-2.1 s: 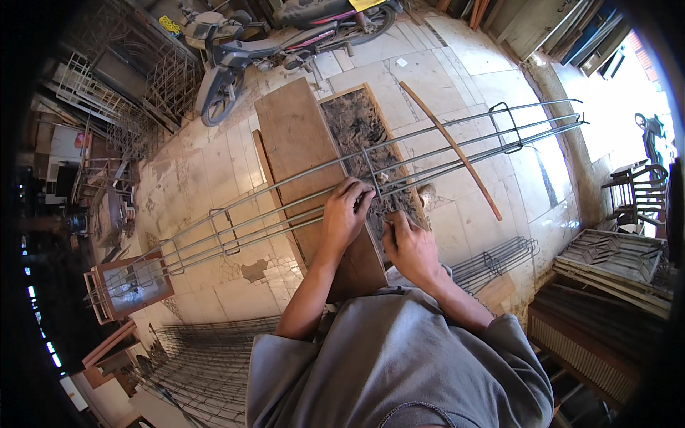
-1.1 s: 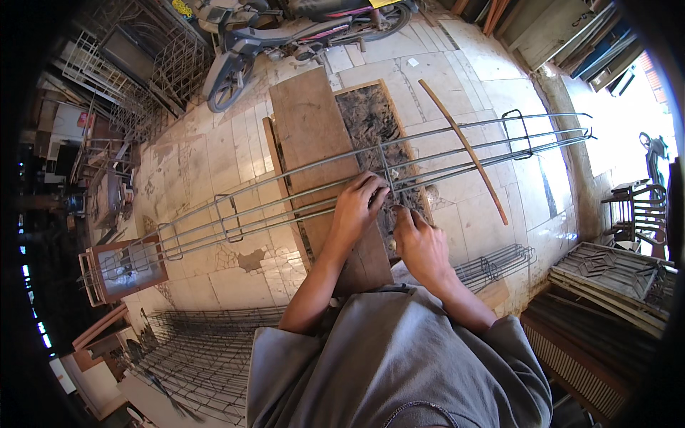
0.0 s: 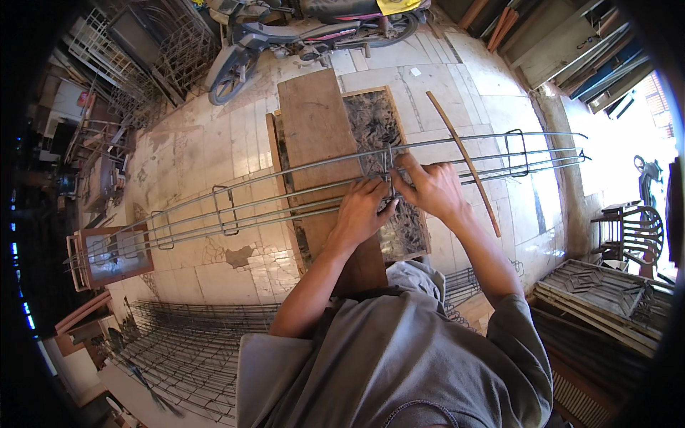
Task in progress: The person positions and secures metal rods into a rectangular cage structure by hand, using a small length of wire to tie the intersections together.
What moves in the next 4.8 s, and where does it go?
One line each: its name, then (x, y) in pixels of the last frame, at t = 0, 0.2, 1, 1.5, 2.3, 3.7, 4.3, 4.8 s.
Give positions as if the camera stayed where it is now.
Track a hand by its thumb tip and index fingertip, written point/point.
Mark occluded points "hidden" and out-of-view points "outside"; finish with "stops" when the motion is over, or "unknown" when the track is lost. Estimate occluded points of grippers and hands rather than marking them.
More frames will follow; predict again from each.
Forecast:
thin wooden stick: (469, 162) (469, 162) (469, 162) (469, 162) (367, 142) (329, 128) stops
right hand: (398, 176)/(400, 159) (408, 166)/(413, 153) (413, 207)/(407, 190) (469, 214)/(493, 210) (448, 175)/(450, 168) (403, 198)/(408, 188) (406, 197)/(403, 189) (407, 198)/(409, 189)

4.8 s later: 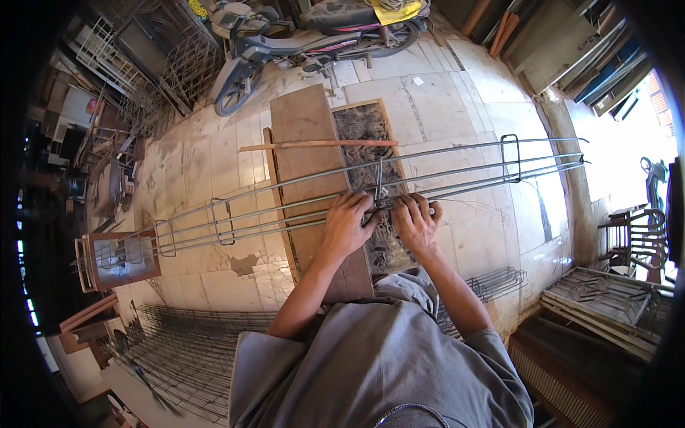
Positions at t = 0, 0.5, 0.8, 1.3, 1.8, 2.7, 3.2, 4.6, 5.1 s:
right hand: (396, 210)/(398, 201) (396, 212)/(397, 198) (417, 222)/(426, 219) (408, 216)/(408, 200) (404, 202)/(405, 192) (405, 224)/(406, 215) (386, 230)/(386, 211) (397, 227)/(388, 225) (400, 221)/(392, 220)

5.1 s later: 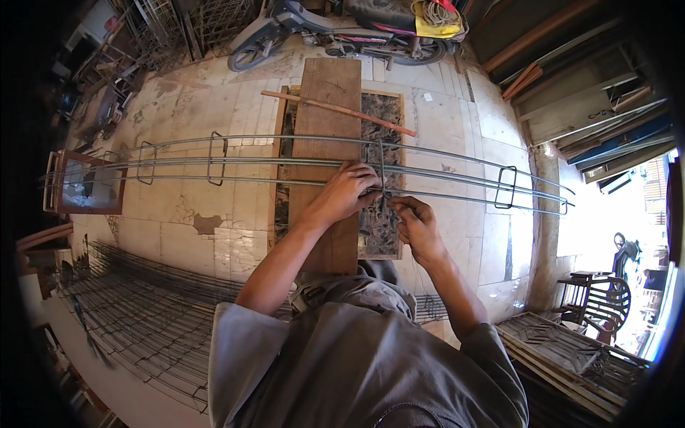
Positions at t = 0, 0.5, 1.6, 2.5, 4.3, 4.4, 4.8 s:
left hand: (379, 197)/(377, 185) (381, 191)/(380, 183) (381, 196)/(376, 180) (376, 185)/(376, 182) (383, 183)/(374, 178) (382, 183)/(374, 178) (375, 194)/(374, 189)
right hand: (399, 206)/(390, 204) (399, 202)/(394, 200) (395, 182)/(398, 171) (394, 164)/(399, 144) (375, 206)/(376, 200) (373, 206)/(375, 199) (358, 213)/(370, 194)

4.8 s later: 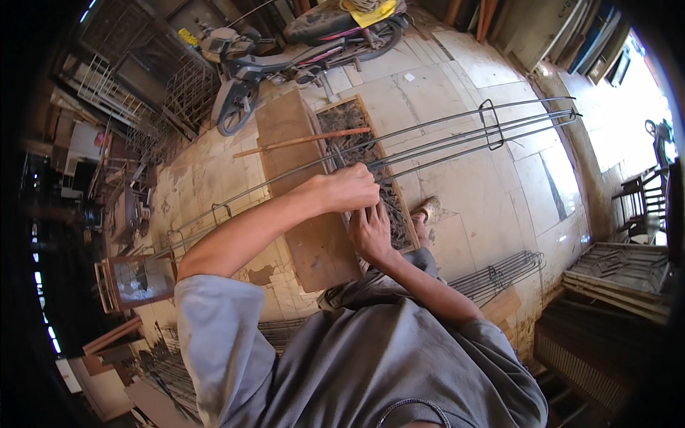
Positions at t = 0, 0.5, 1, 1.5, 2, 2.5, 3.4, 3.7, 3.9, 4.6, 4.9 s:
long steel rebar cage: (347, 172) (355, 176) (358, 182) (361, 182) (362, 181) (362, 182) (362, 179) (361, 176) (354, 171) (363, 180) (359, 179)
thin wooden stick: (302, 139) (302, 139) (302, 139) (302, 139) (302, 139) (302, 139) (302, 139) (302, 139) (307, 137) (442, 186) (445, 186)
left hand: (359, 199)/(357, 195) (370, 204)/(369, 199) (356, 217)/(349, 201) (368, 213)/(366, 205) (364, 208)/(363, 205) (366, 217)/(367, 204) (366, 214)/(375, 208) (359, 212)/(372, 205) (366, 212)/(374, 199) (373, 214)/(373, 197) (374, 214)/(375, 199)
right hand: (355, 221)/(357, 200) (299, 251)/(289, 238) (398, 253)/(394, 251) (402, 234)/(399, 238) (407, 235)/(403, 240) (389, 245)/(389, 244) (397, 193)/(404, 190) (338, 142)/(334, 124) (339, 142)/(333, 132) (510, 191)/(498, 179) (508, 187)/(496, 177)

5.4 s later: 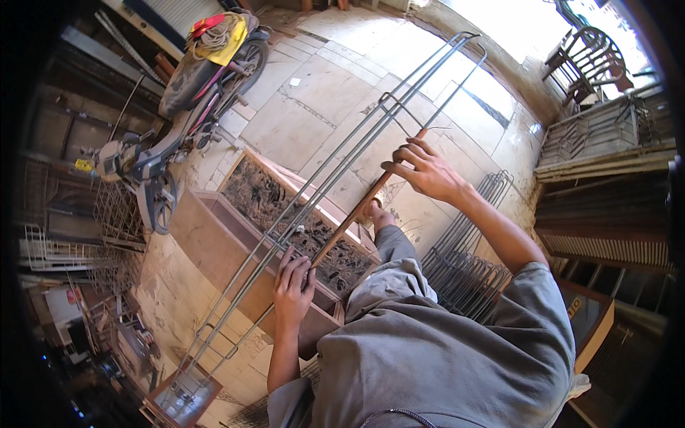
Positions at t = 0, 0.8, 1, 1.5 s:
right hand: (407, 171)/(385, 164) (394, 173)/(381, 162) (394, 171)/(382, 162) (385, 194)/(373, 180)

